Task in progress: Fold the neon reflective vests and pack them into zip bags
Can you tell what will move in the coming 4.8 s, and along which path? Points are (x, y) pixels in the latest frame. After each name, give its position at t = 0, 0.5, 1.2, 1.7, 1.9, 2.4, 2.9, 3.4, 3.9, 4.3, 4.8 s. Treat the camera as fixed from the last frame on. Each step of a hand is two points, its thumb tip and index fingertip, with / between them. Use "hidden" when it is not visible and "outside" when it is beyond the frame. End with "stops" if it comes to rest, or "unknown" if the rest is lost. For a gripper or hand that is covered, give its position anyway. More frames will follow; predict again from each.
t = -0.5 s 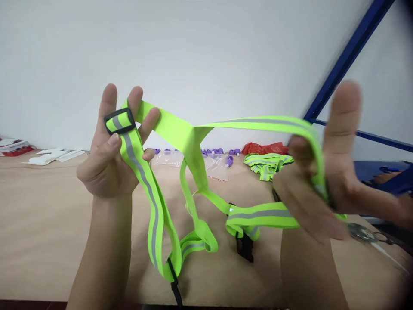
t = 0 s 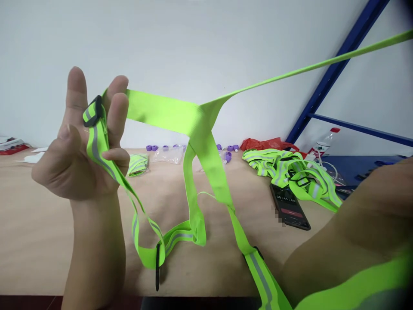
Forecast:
neon green reflective strap vest: (210, 164) (221, 167) (210, 186) (205, 196) (207, 196) (201, 188) (199, 189) (200, 185) (201, 182) stops
left hand: (92, 121)/(85, 69) (105, 119)/(99, 85) unknown

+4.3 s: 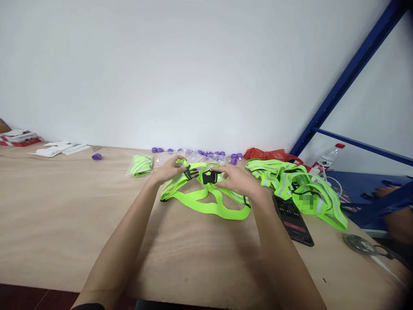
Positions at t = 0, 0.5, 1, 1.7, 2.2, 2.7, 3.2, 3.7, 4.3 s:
neon green reflective strap vest: (205, 188) (205, 188) (205, 186) (203, 187) (204, 187) (208, 185) (208, 188) (213, 189) (212, 191)
left hand: (189, 169)/(187, 162) (192, 171)/(191, 163) (191, 168)/(188, 162) (193, 167)/(189, 161) (195, 167)/(191, 162) (188, 175)/(189, 165) (173, 185)/(176, 177) (183, 164)/(181, 164) (189, 192)/(192, 179)
right hand: (219, 183)/(209, 169) (216, 181)/(210, 167) (213, 178)/(209, 164) (208, 179)/(202, 168) (208, 178)/(204, 168) (222, 168)/(219, 161) (221, 173)/(219, 171) (229, 178)/(225, 174) (227, 190)/(226, 185)

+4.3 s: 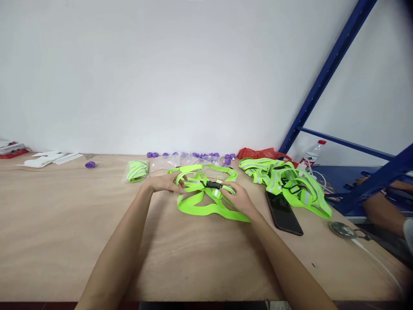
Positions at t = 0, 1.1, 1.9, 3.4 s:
neon green reflective strap vest: (208, 191) (209, 190) (209, 192) (203, 228)
left hand: (186, 193)/(187, 181) (178, 177)/(177, 172) (178, 185)/(180, 183) (132, 260)/(145, 242)
right hand: (222, 189)/(220, 184) (224, 191)/(223, 186) (223, 196)/(221, 190) (275, 264)/(261, 242)

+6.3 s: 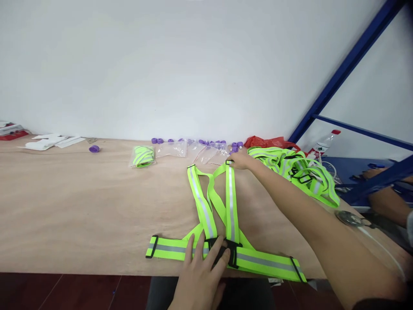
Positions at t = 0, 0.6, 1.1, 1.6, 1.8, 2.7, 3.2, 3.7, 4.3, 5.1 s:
left hand: (222, 280)/(231, 250) (227, 286)/(231, 249) (227, 275)/(232, 248) (223, 270)/(231, 248) (223, 269)/(230, 247) (228, 279)/(231, 246) (227, 282)/(231, 247) (215, 271)/(225, 237) (203, 272)/(222, 239) (208, 219)/(206, 198)

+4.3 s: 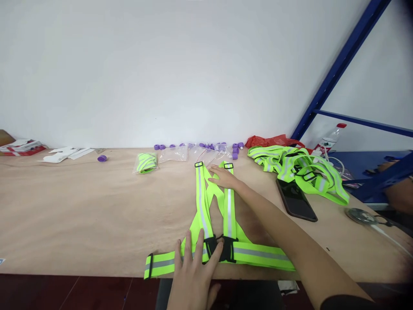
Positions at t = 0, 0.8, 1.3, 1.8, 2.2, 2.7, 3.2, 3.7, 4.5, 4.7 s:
left hand: (205, 276)/(222, 241) (206, 221)/(204, 200) (220, 170)/(221, 166) (224, 169)/(224, 166) (229, 176)/(227, 170) (230, 176)/(222, 177) (227, 173)/(224, 170) (227, 173)/(225, 171) (225, 167)/(224, 166) (225, 166)/(224, 165)
right hand: (208, 179)/(207, 169) (210, 196)/(208, 183) (208, 215)/(206, 191) (229, 176)/(225, 173) (228, 168)/(226, 164) (229, 165)/(228, 163) (230, 166)/(228, 164) (231, 167)/(229, 166) (231, 166)/(227, 163) (231, 166)/(227, 162)

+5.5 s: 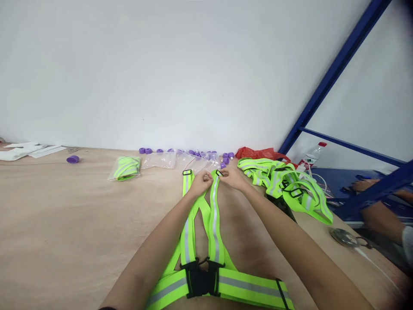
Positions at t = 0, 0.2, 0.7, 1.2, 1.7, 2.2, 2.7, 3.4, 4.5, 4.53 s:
left hand: (214, 178)/(213, 176) (215, 180)/(214, 177) (216, 182)/(215, 178) (216, 184)/(214, 179) (218, 189)/(218, 180) (217, 190)/(216, 180) (206, 173)/(205, 168) (189, 176)/(188, 171) (189, 172)/(188, 168) (189, 171)/(188, 168)

